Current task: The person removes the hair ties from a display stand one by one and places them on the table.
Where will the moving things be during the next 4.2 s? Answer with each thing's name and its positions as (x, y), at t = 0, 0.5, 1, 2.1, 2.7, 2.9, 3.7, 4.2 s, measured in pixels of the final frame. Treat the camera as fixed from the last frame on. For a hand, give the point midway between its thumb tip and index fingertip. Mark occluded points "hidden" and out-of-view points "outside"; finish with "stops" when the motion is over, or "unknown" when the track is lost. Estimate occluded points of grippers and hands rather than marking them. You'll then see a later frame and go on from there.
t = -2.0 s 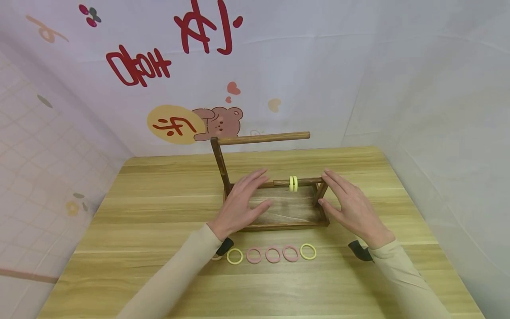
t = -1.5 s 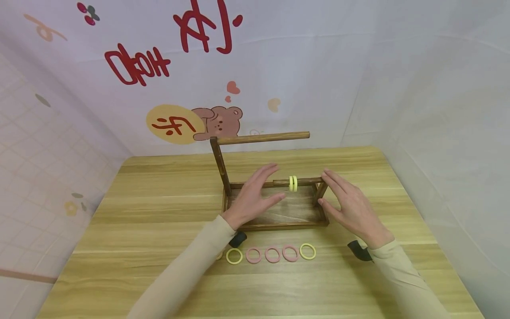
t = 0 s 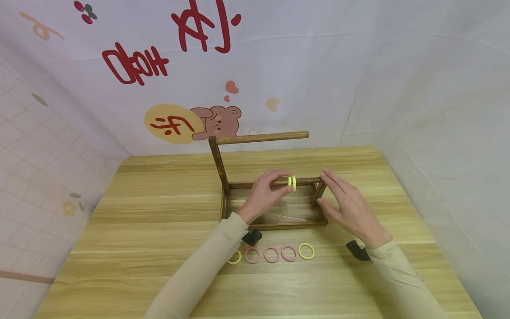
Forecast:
yellow hair tie: (290, 181) (287, 182) (280, 184) (246, 190) (232, 196) (226, 201) (203, 222) (198, 236)
left hand: (294, 182) (290, 182) (283, 183) (253, 191) (238, 199) (232, 203) (208, 225) (203, 238)

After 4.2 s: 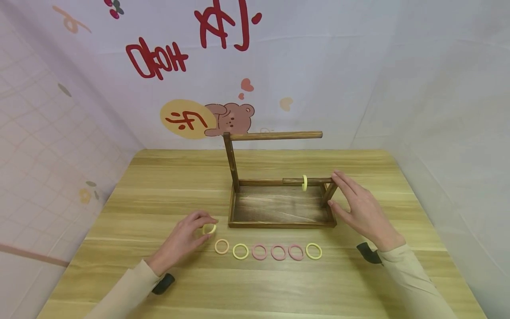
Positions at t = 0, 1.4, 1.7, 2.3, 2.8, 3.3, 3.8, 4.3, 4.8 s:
yellow hair tie: (209, 229) (206, 243) stops
left hand: (213, 232) (211, 245) (211, 244) (225, 228) (252, 214) (269, 195) (282, 181) (296, 175) (304, 178)

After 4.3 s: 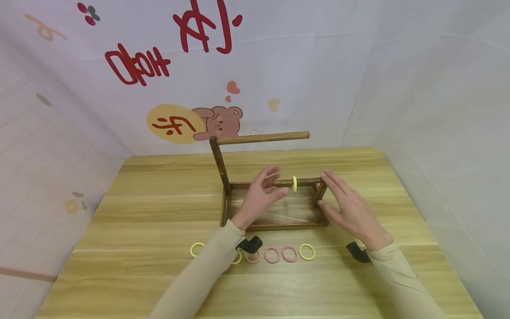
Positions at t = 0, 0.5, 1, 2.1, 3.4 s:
yellow hair tie: (295, 183) (295, 182) (296, 182) (288, 183) (278, 181)
left hand: (285, 177) (294, 179) (298, 179) (292, 180) (281, 180)
right hand: (323, 190) (323, 189) (323, 190) (327, 178) (327, 179)

